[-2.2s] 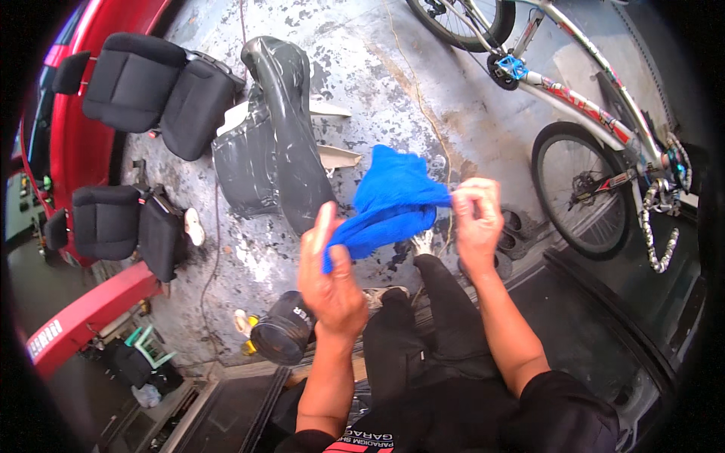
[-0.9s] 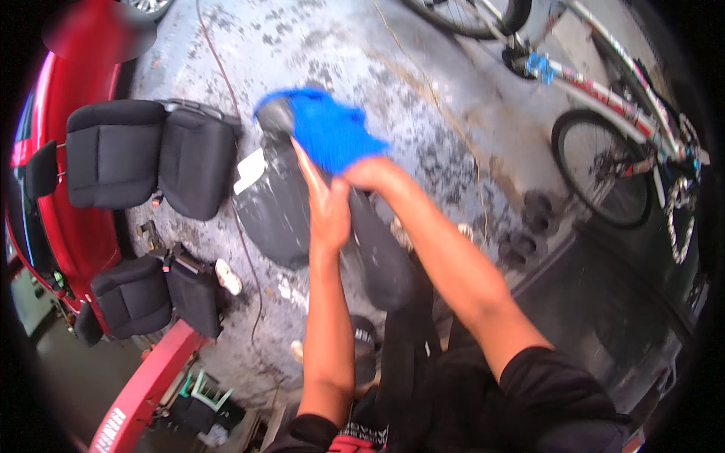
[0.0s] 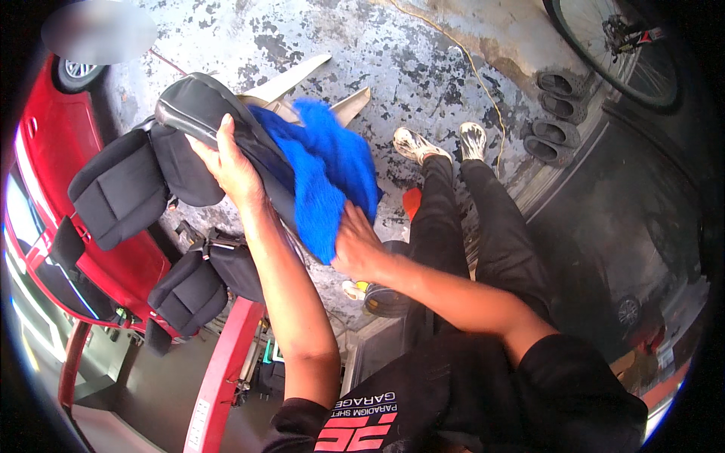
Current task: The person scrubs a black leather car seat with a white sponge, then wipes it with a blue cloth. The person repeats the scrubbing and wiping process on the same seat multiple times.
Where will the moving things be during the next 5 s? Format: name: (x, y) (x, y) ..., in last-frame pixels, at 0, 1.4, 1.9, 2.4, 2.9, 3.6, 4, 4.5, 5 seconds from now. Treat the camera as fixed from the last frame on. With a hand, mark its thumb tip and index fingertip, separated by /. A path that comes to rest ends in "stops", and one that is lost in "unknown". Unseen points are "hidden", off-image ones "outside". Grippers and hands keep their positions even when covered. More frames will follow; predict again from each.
blue microfiber cloth: (326, 176) (429, 188) (488, 145) (214, 41) hidden hidden hidden hidden hidden
black leather seat cover: (244, 153) (281, 152) (260, 182) (209, 360) outside hidden hidden hidden hidden
left hand: (225, 117)/(193, 116) (268, 180)/(245, 135) (166, 228)/(140, 225) outside unknown
right hand: (320, 245)/(315, 216) (473, 193)/(435, 174) (526, 154)/(480, 124) unknown

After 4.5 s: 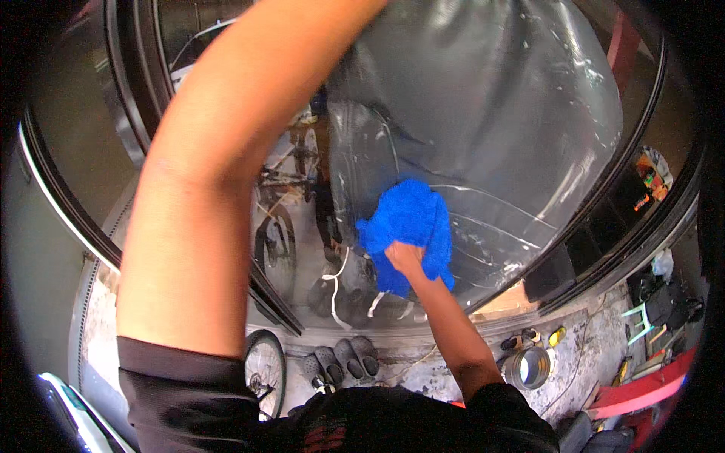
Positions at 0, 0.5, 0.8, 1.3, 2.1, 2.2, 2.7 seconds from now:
blue microfiber cloth: (408, 229) (351, 251) (420, 75) (487, 95) (501, 101) (492, 176) (544, 124)
black leather seat cover: (464, 142) (450, 160) (477, 168) (446, 126) (455, 114) stops
right hand: (372, 219)/(381, 198) (333, 244)/(337, 236) (348, 54)/(387, 24) (435, 51)/(462, 22) (489, 83)/(536, 75) (476, 128)/(504, 123) (542, 42)/(566, 39)

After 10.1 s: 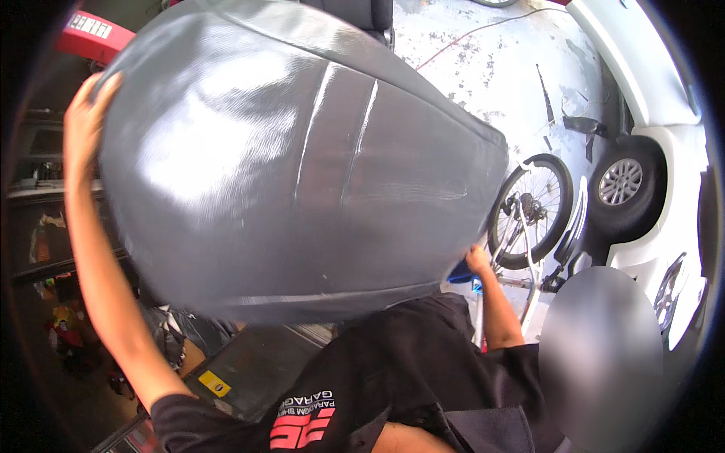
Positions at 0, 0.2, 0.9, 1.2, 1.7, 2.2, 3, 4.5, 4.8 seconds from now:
blue microfiber cloth: (460, 273) (476, 258) (389, 160) (249, 178) (211, 233) (240, 216) (251, 220) (248, 229) (237, 225)
black leather seat cover: (300, 164) (357, 162) (330, 168) stops
left hand: (123, 85)/(120, 78) (256, 93)/(250, 75) (325, 207)/(328, 198) (233, 204)/(252, 182) (203, 242)/(207, 237) (240, 222)/(233, 217) (240, 225)/(247, 221) (243, 227)/(252, 227) (235, 227)/(244, 223)
right hand: (470, 249)/(472, 249) (473, 247)/(475, 247) (405, 158)/(411, 166) (242, 159)/(256, 155) (213, 217)/(216, 213) (239, 217)/(242, 207) (240, 220)/(245, 220) (244, 219)/(249, 219) (234, 229)/(237, 220)

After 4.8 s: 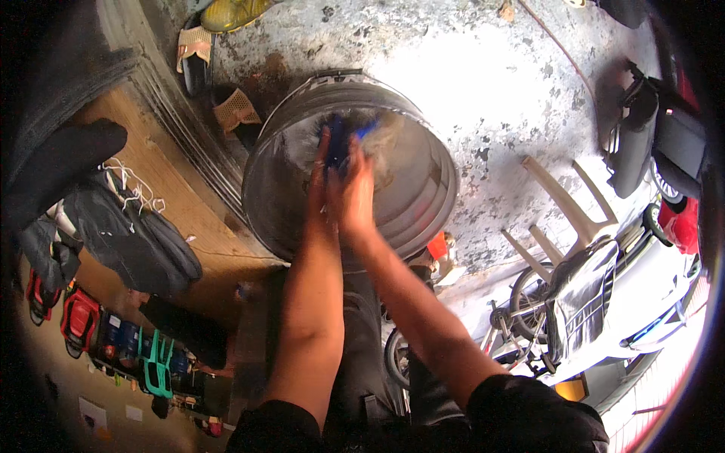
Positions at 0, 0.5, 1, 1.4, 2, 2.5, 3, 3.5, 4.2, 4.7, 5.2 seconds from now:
blue microfiber cloth: (342, 145) (341, 135) (372, 201) (367, 261) (316, 182) (343, 300) (334, 234) (370, 232) (346, 239) (412, 380) (412, 406)
left hand: (330, 144)/(348, 137) (349, 146)/(312, 129) (363, 192)/(339, 157) (365, 332)/(325, 193) (325, 156)/(318, 158) (298, 268)/(351, 190) (355, 185)/(352, 165) (351, 253)/(373, 212) (332, 248)/(332, 230) (430, 397)/(435, 381) outside/(440, 442)
right hand: (333, 163)/(354, 137) (362, 110)/(375, 105) (422, 194)/(410, 216) (430, 196)/(351, 167) (319, 231)/(340, 179) (337, 316)/(314, 321) (314, 260)/(319, 230) (353, 255)/(354, 252) (353, 261)/(352, 232) (401, 338)/(390, 343) (372, 368)/(373, 353)

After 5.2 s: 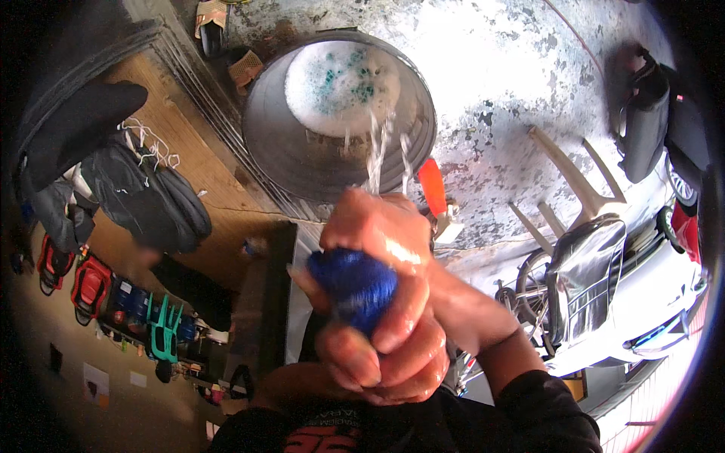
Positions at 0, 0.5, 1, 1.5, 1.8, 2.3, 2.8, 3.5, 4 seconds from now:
blue microfiber cloth: (352, 287) (309, 210) (350, 284) (511, 395) (541, 401) (551, 401) (565, 344) (600, 332) (560, 340)
black leather seat cover: (587, 277) (587, 277) (587, 277) (587, 277) (587, 277) (587, 277) (587, 277) (572, 312) (575, 291)
left hand: (343, 365)/(372, 327) (297, 248)/(316, 242) (328, 283)/(340, 281) (497, 396)/(509, 381) (518, 408)/(530, 403) (552, 397)/(565, 386) (561, 339)/(572, 336) (595, 328)/(602, 328) (541, 352)/(554, 342)
right hand: (324, 253)/(323, 233) (307, 201)/(302, 193) (370, 292)/(365, 257) (520, 407)/(518, 398) (530, 421)/(532, 415) (535, 426)/(543, 428) (561, 321)/(560, 311) (577, 336)/(583, 329) (577, 320)/(581, 311)

